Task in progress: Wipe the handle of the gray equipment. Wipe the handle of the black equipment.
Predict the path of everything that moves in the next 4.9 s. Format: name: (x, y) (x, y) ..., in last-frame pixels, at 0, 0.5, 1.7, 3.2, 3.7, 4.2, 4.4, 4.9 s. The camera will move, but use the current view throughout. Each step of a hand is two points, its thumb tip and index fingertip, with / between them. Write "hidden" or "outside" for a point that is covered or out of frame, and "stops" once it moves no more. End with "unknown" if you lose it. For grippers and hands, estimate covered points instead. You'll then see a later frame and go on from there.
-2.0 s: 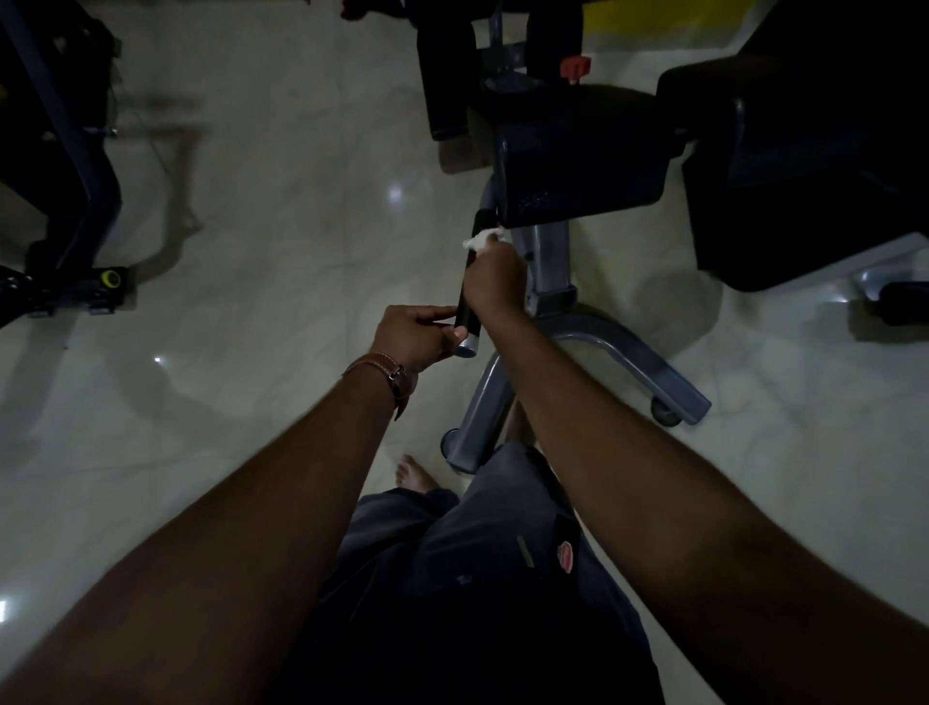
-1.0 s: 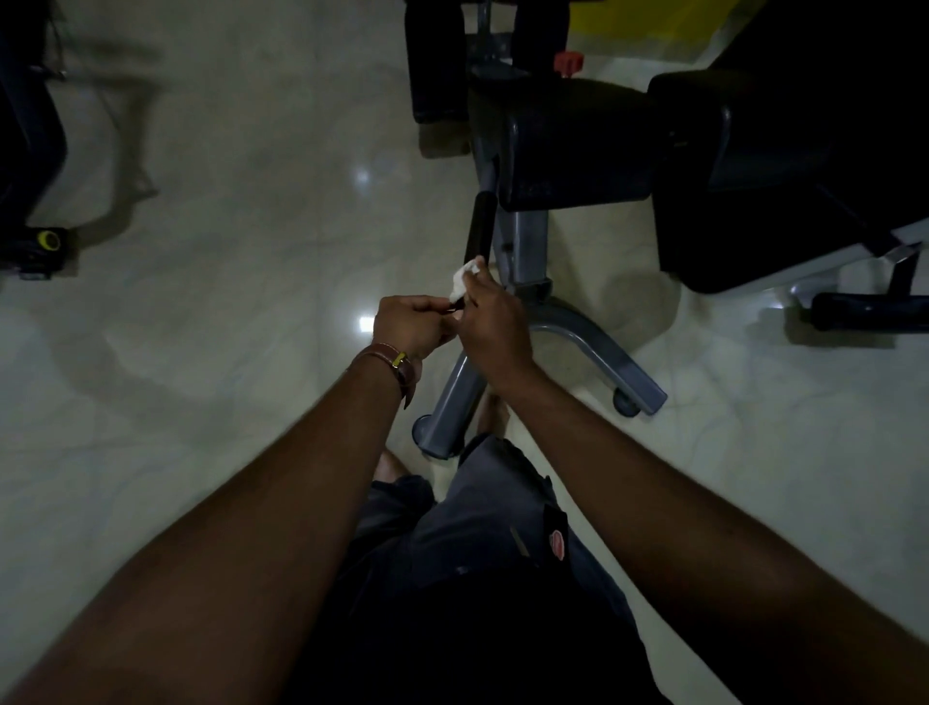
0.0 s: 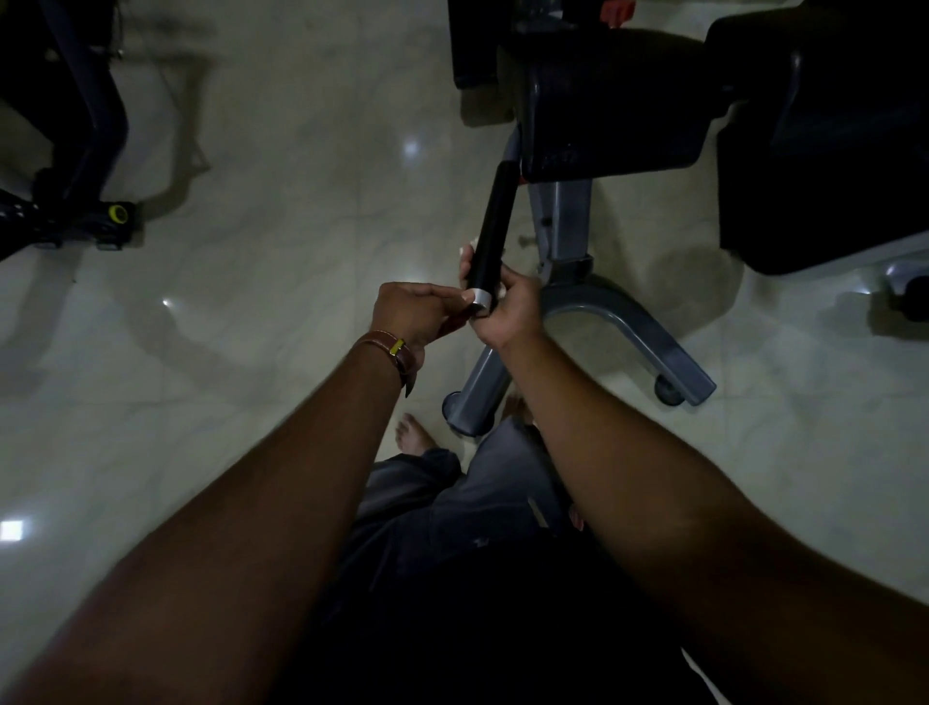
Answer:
crumpled white tissue: (475, 247) (482, 246) (498, 297) (398, 178) outside outside outside outside
left hand: (470, 302)/(463, 300) (469, 310)/(468, 299) (466, 315)/(462, 313) (376, 207)/(378, 206) outside outside outside outside
right hand: (489, 268)/(469, 257) (482, 272)/(482, 249) (490, 276)/(471, 274) (390, 185)/(369, 188) outside outside outside outside

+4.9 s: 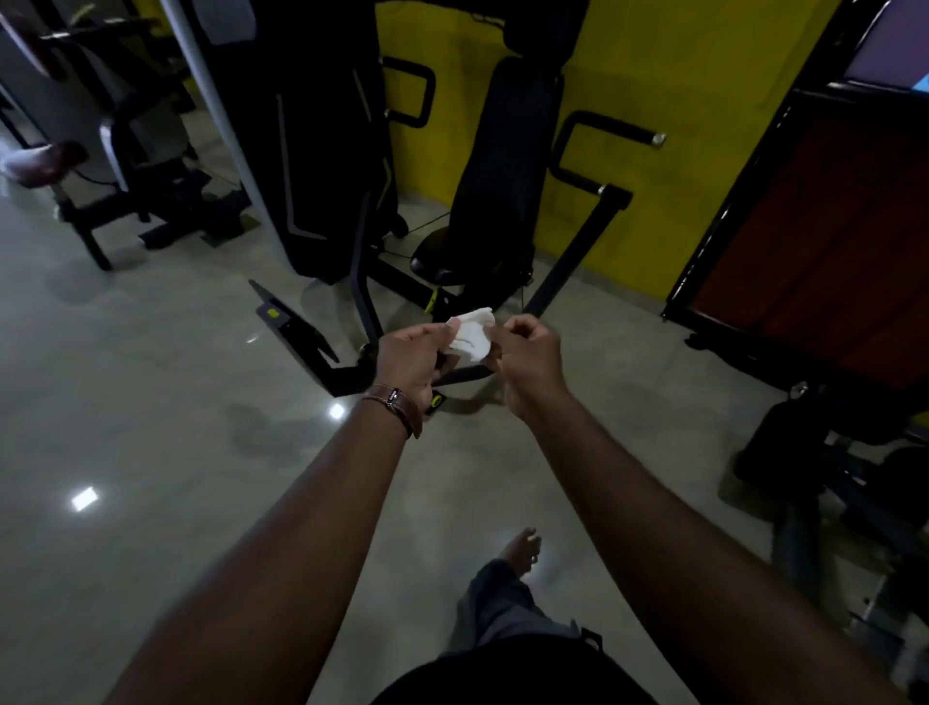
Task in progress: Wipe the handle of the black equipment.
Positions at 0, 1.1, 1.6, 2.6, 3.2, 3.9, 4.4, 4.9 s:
crumpled white tissue: (470, 334) (581, 178) (592, 174) (590, 177) (586, 189) (580, 178) (589, 183) (588, 179)
left hand: (457, 326)/(455, 332) (575, 177)/(573, 178) (580, 180)/(580, 174) (572, 170)/(572, 175) (568, 175)/(566, 177) (569, 173)/(565, 180) stops
right hand: (486, 333)/(498, 335) (578, 177)/(586, 170) (599, 182)/(597, 173) (602, 177)/(596, 188) (603, 188)/(587, 194) (591, 191)/(585, 186) (603, 189)/(595, 188) (593, 181)/(592, 186)

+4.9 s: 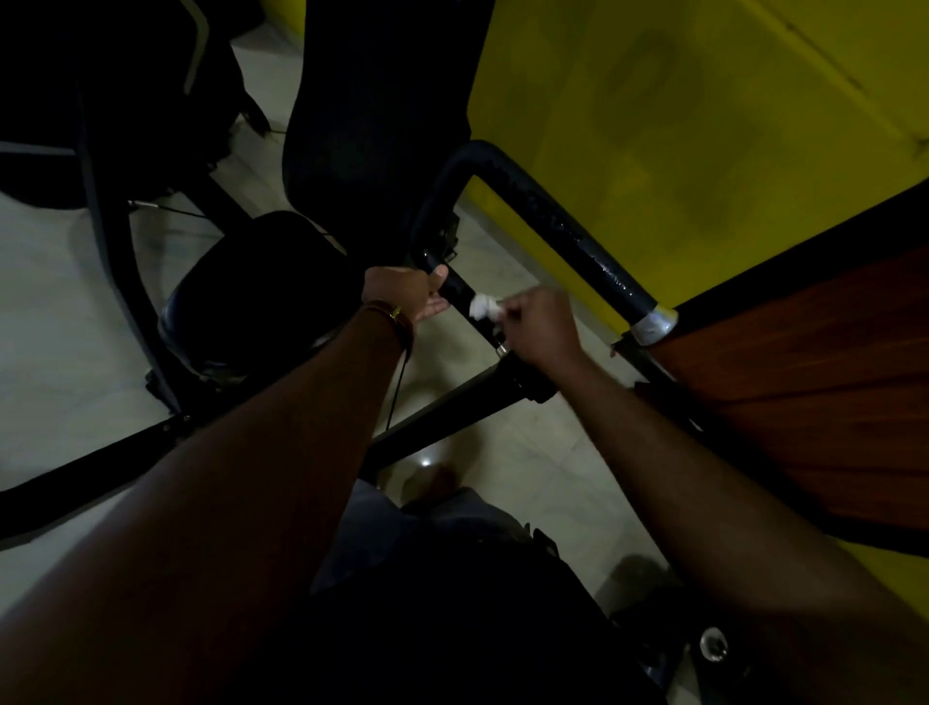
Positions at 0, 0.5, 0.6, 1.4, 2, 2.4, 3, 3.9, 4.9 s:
crumpled white tissue: (483, 307) (474, 283) (479, 293) (443, 277) (432, 292) (414, 267) (420, 256) (431, 236) (434, 182)
left hand: (444, 277)/(433, 283) (443, 274)/(432, 274) (436, 265)/(422, 261) (397, 274)/(408, 260) (399, 276)/(407, 256) (406, 281)/(403, 248) (406, 259)/(417, 247) (410, 265)/(417, 250) (400, 252)/(421, 228)
right hand: (490, 320)/(488, 322) (477, 298)/(479, 314) (488, 314)/(484, 319) (461, 295)/(445, 267) (454, 297)/(431, 299) (437, 269)/(421, 268) (408, 265)/(416, 258) (452, 247)/(440, 239) (436, 213)/(435, 201)

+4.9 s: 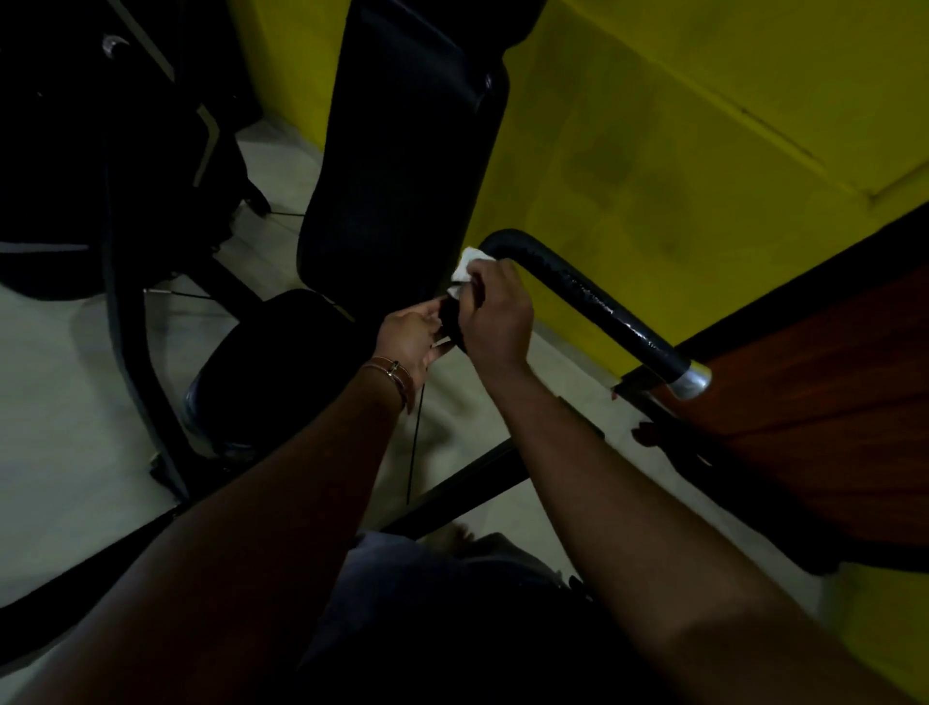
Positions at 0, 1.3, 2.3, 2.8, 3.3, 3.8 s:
crumpled white tissue: (469, 266) (487, 297) (477, 287) (479, 232) (481, 222) (548, 232)
left hand: (435, 328)/(453, 305) (441, 317)/(446, 302) (444, 304)/(462, 294) (444, 295)/(462, 286) (452, 285)/(474, 273) (469, 271)/(483, 244)
right hand: (472, 293)/(471, 282) (485, 293)/(474, 290) (484, 297)/(487, 276) (470, 257)/(472, 251) (488, 241)/(494, 243) (538, 252)/(543, 257)

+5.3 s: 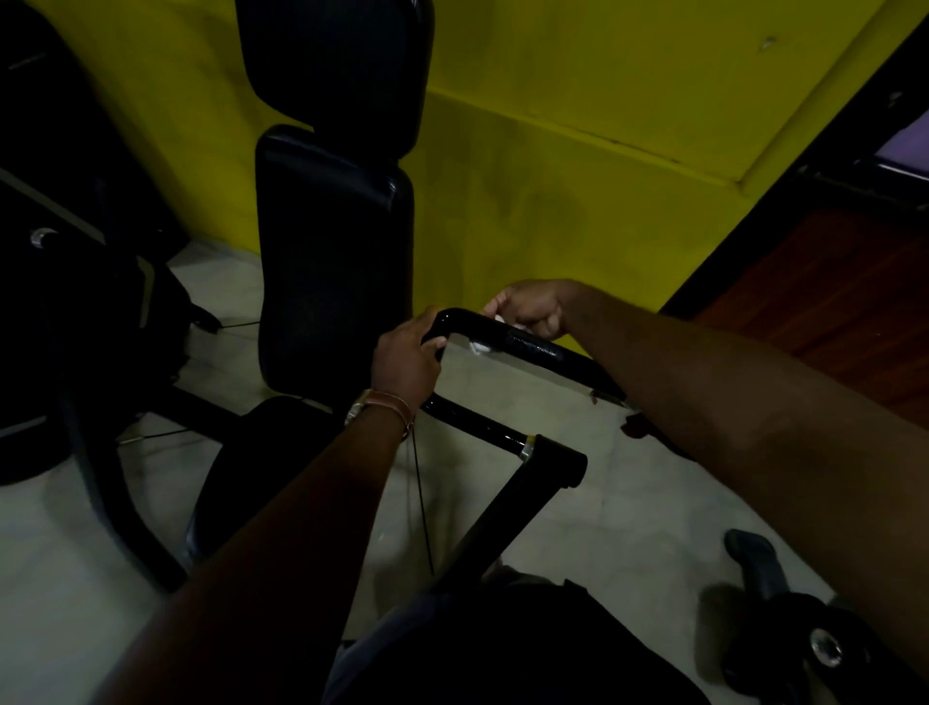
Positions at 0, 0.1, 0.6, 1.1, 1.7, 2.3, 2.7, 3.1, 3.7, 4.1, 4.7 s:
crumpled white tissue: (483, 342) (469, 306) (449, 321) (499, 345) (486, 307) (506, 357) (518, 325) (503, 327) (488, 333) (512, 320) (550, 373)
left hand: (438, 342)/(437, 310) (438, 341)/(437, 311) (434, 343)/(441, 315) (436, 342)/(439, 313) (453, 338)/(471, 310) (442, 348)/(470, 311) (441, 350)/(470, 311) (451, 349)/(477, 319) (446, 344)/(471, 313) (457, 345)/(475, 313) (497, 352)/(497, 329)
right hand: (497, 330)/(477, 331) (467, 309)/(456, 308) (473, 333)/(474, 337) (510, 350)/(508, 350) (493, 311)/(489, 318) (529, 350)/(509, 360) (535, 329)/(519, 336) (527, 360)/(504, 336) (510, 354)/(499, 338) (537, 356)/(521, 350) (558, 358)/(550, 369)

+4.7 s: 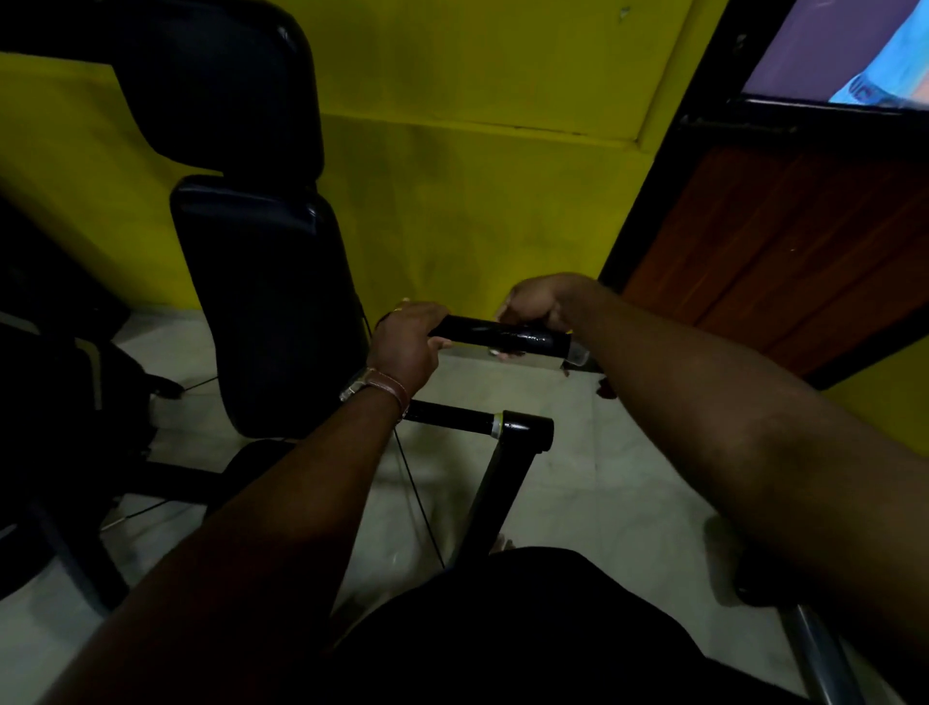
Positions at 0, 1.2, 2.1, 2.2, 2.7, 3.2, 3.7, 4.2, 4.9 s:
crumpled white tissue: (498, 350) (502, 326) (526, 310) (528, 320) (532, 354) (500, 317) (511, 339) (483, 320) hidden
left hand: (444, 343)/(439, 322) (445, 351)/(440, 319) (450, 351)/(441, 320) (451, 349)/(441, 318) (449, 350)/(439, 320) (465, 349)/(442, 321) (464, 344)/(439, 322) (453, 351)/(440, 322) (491, 345)/(476, 337)
right hand: (502, 335)/(497, 347) (527, 356)/(504, 332) (517, 317)/(513, 319) (513, 320)/(503, 326) (517, 351)/(510, 360) (524, 331)/(511, 325) (512, 349)/(504, 348) (485, 350)/(480, 337) (550, 340)/(540, 346)

